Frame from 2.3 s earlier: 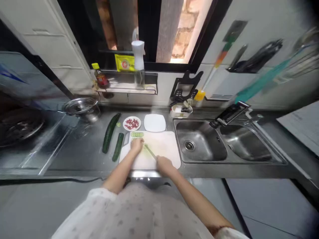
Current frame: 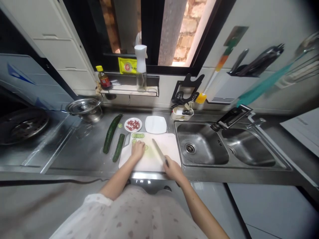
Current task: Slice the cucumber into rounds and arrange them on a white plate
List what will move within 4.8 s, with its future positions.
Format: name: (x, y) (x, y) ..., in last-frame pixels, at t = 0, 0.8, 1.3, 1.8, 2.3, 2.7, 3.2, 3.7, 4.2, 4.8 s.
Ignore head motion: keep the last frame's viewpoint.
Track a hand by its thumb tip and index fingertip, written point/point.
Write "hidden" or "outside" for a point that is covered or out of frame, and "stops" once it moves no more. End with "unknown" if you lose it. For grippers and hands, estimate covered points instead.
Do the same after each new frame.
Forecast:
kitchen knife with black handle: (160, 153) (164, 151) (164, 152) (166, 153) (166, 152) (161, 154) (156, 159) (156, 159) (156, 159) (155, 157)
round cucumber slice: (146, 147) (135, 143) hidden hidden hidden hidden hidden hidden hidden hidden
round cucumber slice: (143, 135) (143, 135) (143, 135) (143, 136) (144, 141) (146, 146) stops
left hand: (144, 146)/(144, 146) (132, 144)/(133, 143) (135, 142)/(136, 139) (141, 136)/(142, 135) unknown
right hand: (165, 163)/(164, 158) (168, 160)/(168, 161) (168, 161)/(168, 163) (169, 160)/(171, 163) (169, 160)/(171, 163) (165, 163)/(167, 164) (161, 169)/(164, 169) (161, 168)/(163, 168) (162, 168)/(163, 168) (160, 165)/(161, 166)

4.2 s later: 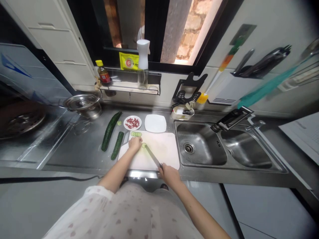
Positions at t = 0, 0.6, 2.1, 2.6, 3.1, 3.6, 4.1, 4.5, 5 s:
kitchen knife with black handle: (155, 159) (153, 156) (154, 156) (153, 156) (153, 156) (154, 153) (153, 155) (154, 157) (163, 156)
right hand: (160, 168)/(162, 168) (159, 165)/(160, 165) (159, 166)/(160, 166) (158, 165)/(159, 166) (158, 165)/(159, 165) (160, 162)/(161, 162) (160, 163)/(160, 164) (161, 166)/(161, 166) (168, 166)/(169, 168)

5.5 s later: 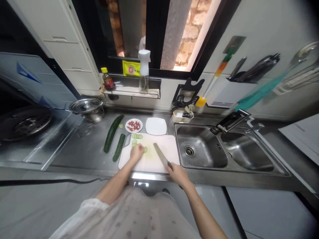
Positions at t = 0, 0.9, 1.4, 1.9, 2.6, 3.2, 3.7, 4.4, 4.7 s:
kitchen knife with black handle: (162, 157) (158, 156) (160, 156) (162, 159) (160, 159) (155, 161) stops
round cucumber slice: (145, 149) (134, 147) hidden hidden hidden hidden hidden hidden hidden
round cucumber slice: (141, 137) (141, 137) (141, 137) (141, 137) (146, 145) (145, 148) stops
left hand: (143, 149)/(143, 149) (131, 147)/(131, 147) (134, 143)/(135, 140) (139, 137)/(139, 136) (143, 144)/(144, 142) stops
right hand: (167, 165)/(168, 168) (162, 165)/(164, 167) (165, 165)/(166, 167) (166, 168)/(167, 170) (165, 168)/(166, 171) (161, 171)/(163, 172) (161, 171)/(163, 172) (159, 167)/(160, 167) (160, 169)/(162, 169)

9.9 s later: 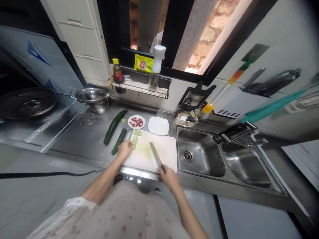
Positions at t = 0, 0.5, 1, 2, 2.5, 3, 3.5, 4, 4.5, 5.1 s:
round cucumber slice: (140, 133) (140, 133) (140, 133) (147, 144) stops
left hand: (131, 145)/(131, 145) (130, 145)/(131, 145) (135, 138)/(136, 136) (145, 144)/(145, 143) stops

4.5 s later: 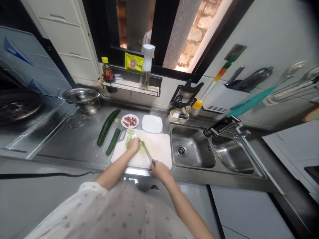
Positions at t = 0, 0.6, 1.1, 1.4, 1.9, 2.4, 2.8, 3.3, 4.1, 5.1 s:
kitchen knife with black handle: (148, 154) (148, 154) (148, 154) (149, 154) (150, 155) (152, 161) (158, 156) stops
round cucumber slice: (142, 143) (142, 144) (141, 143) (142, 144) (143, 144) (143, 143) (143, 144) (135, 149) (128, 147) (128, 148)
left hand: (139, 142)/(140, 142) (139, 142)/(140, 142) (139, 142)/(140, 142) (139, 142)/(140, 142) (139, 143)/(140, 142) (141, 142)/(141, 142) (141, 142)/(141, 142) (134, 148)/(133, 149) (125, 147)/(125, 147) (132, 133)/(131, 132)
right hand: (152, 164)/(154, 165) (152, 164)/(154, 165) (152, 164)/(154, 165) (153, 164)/(154, 165) (153, 164)/(155, 165) (157, 172)/(158, 173) (160, 165)/(160, 168) stops

